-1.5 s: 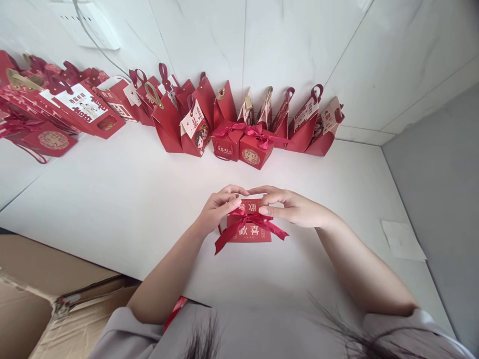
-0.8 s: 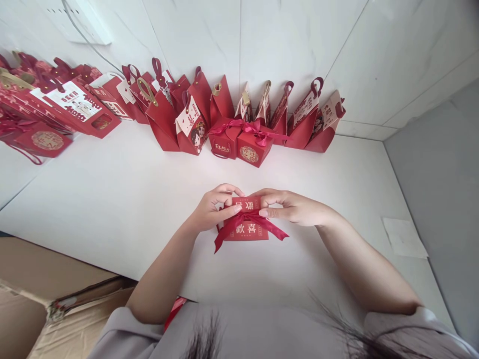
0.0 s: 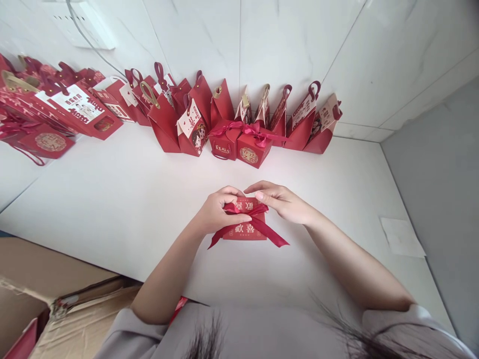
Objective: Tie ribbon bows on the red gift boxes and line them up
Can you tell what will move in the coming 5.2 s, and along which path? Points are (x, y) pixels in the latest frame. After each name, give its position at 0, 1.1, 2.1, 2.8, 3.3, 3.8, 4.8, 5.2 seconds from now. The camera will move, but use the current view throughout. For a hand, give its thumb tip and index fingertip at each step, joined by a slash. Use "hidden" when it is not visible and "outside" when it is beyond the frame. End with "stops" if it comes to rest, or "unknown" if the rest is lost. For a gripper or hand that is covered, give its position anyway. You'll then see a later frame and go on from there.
left hand: (251, 219)/(243, 216) (241, 221)/(233, 211) (220, 203)/(228, 185) (231, 221)/(228, 220) (236, 216)/(234, 210) (235, 213)/(234, 215) (232, 205)/(232, 215) (232, 205)/(232, 217)
right hand: (256, 194)/(246, 206) (260, 212)/(263, 218) (254, 187)/(253, 205) (230, 207)/(234, 209) (234, 205)/(234, 210) (248, 204)/(245, 203) (268, 229)/(267, 246) (269, 225)/(279, 241)

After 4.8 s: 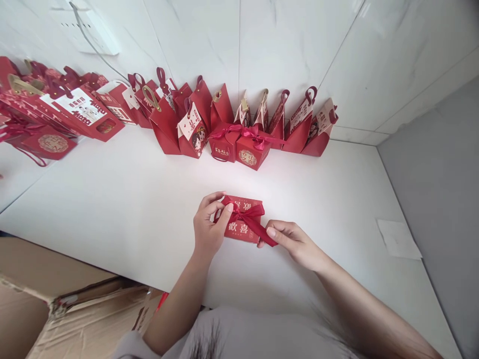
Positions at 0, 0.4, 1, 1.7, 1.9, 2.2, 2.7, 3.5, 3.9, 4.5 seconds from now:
red gift box with gold characters and bow: (242, 218) (244, 218) (245, 219) (243, 215) (242, 214) (244, 216) (245, 218) (246, 213) (242, 185) (246, 186)
left hand: (231, 206)/(230, 216) (231, 207)/(231, 218) (234, 212)/(240, 203) (230, 215)/(235, 200) (225, 210)/(229, 208) (236, 209)/(233, 201) (245, 212)/(245, 214) (241, 230)/(238, 191) (244, 202)/(234, 162) (235, 206)/(230, 173)
right hand: (266, 230)/(265, 247) (267, 226)/(276, 242) (267, 228)/(274, 247) (268, 240)/(270, 251) (274, 221)/(271, 224) (262, 202)/(260, 207) (251, 186)/(257, 207) (258, 236)/(263, 188) (250, 202)/(257, 165) (257, 201)/(253, 178)

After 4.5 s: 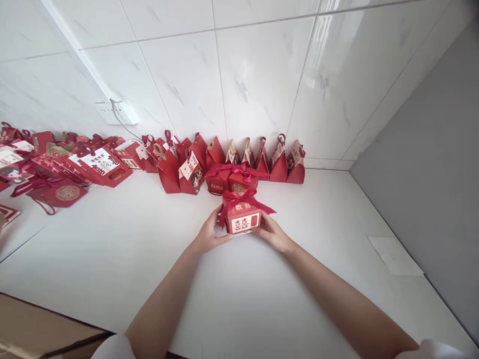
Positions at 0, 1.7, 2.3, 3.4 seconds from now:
red gift box with gold characters and bow: (242, 215) (226, 208) (202, 201) (229, 213)
left hand: (234, 235)/(227, 205) (211, 212)/(224, 204) (198, 207)/(219, 201) (219, 237)/(218, 205)
right hand: (253, 228)/(248, 207) (248, 232)/(258, 204) (256, 223)/(259, 206) (258, 215)/(256, 212)

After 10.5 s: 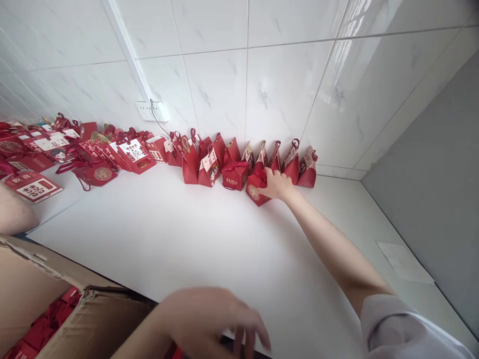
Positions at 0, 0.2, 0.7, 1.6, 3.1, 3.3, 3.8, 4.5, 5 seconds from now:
red hexagonal gift box with round gold emblem and bow: (259, 188) (257, 210) (253, 230) (242, 236) (240, 235) (240, 235) (238, 228) (246, 225) (248, 227)
right hand: (253, 186)/(266, 168) (261, 182)/(271, 170) (269, 227)/(260, 198) (262, 236)/(258, 236) (263, 234)/(257, 236) (268, 228)/(261, 234) (225, 267)/(219, 256) (247, 269)/(237, 262) (257, 269)/(241, 250)

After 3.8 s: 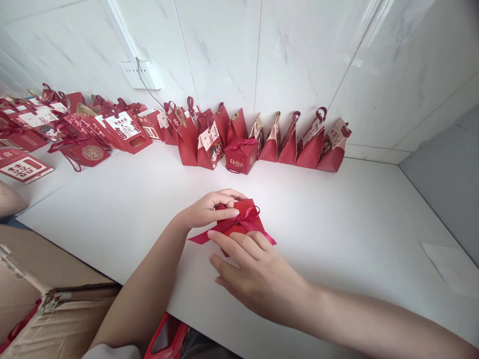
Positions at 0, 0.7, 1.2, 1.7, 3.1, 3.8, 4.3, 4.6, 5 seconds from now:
red hexagonal gift box with round gold emblem and bow: (241, 219) (251, 215) (253, 218) stops
left hand: (240, 211)/(226, 221) (239, 191)/(244, 202) (239, 191)/(241, 204) (250, 200)/(238, 207) (254, 225)/(234, 216) (256, 214)/(252, 216) (239, 197)/(244, 199) (240, 215)/(238, 212) (241, 213)/(229, 219)
right hand: (221, 275)/(215, 258) (251, 282)/(237, 270) (265, 281)/(244, 253) (277, 303)/(251, 265) (271, 197)/(266, 199) (273, 197)/(271, 204) (270, 202)/(265, 195) (276, 214)/(289, 228) (279, 223)/(292, 232)

